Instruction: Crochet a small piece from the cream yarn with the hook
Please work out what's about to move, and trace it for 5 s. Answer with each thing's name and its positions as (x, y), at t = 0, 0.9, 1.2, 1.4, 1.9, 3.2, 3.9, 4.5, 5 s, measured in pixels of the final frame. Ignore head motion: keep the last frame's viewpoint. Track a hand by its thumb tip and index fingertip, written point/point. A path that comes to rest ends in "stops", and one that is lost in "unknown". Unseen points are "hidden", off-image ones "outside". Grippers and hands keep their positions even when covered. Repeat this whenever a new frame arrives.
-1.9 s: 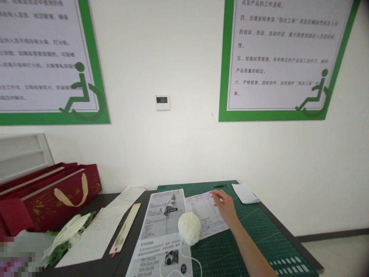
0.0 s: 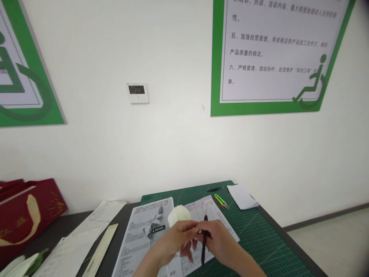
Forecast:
dark-handled crochet hook: (204, 240) (212, 243) (216, 245) (209, 243) (218, 243) (209, 256) (214, 260) (223, 258) (230, 257)
cream yarn strand with crochet chain: (194, 235) (190, 239) (192, 235) (194, 243) (189, 252) (191, 238) (185, 238) (181, 249) (183, 243)
left hand: (200, 228)/(206, 232) (188, 224)/(191, 216) (186, 227)/(189, 221) (174, 210)/(190, 207) (171, 224)/(190, 213) (196, 238)/(190, 216) (191, 241)/(186, 221) (181, 235)/(173, 218) (188, 246)/(184, 223)
right hand: (200, 236)/(196, 244) (197, 248)/(200, 247) (199, 235)/(203, 244) (199, 241)/(197, 250) (208, 238)/(207, 246) (193, 248)/(190, 258) (203, 245)/(195, 245) unknown

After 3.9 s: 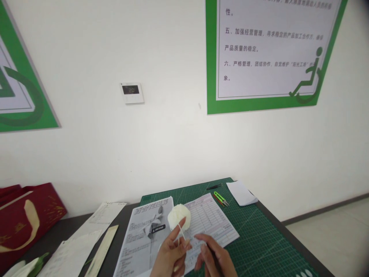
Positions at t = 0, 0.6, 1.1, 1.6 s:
dark-handled crochet hook: (213, 258) (222, 256) (229, 255) (216, 251)
cream yarn strand with crochet chain: (184, 238) (180, 248) (182, 243) (186, 254)
left hand: (190, 240)/(186, 220) (180, 234)/(172, 218) (187, 245)/(184, 223) (195, 270)/(191, 236)

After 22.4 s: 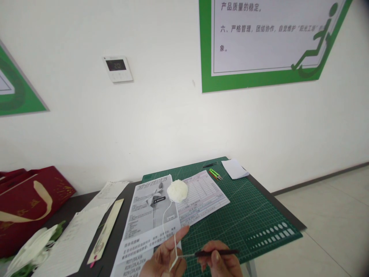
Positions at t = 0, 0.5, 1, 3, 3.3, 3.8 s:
left hand: outside/(184, 231) outside/(187, 228) (187, 276)/(186, 222) outside/(186, 233) (174, 276)/(186, 236) outside/(186, 226)

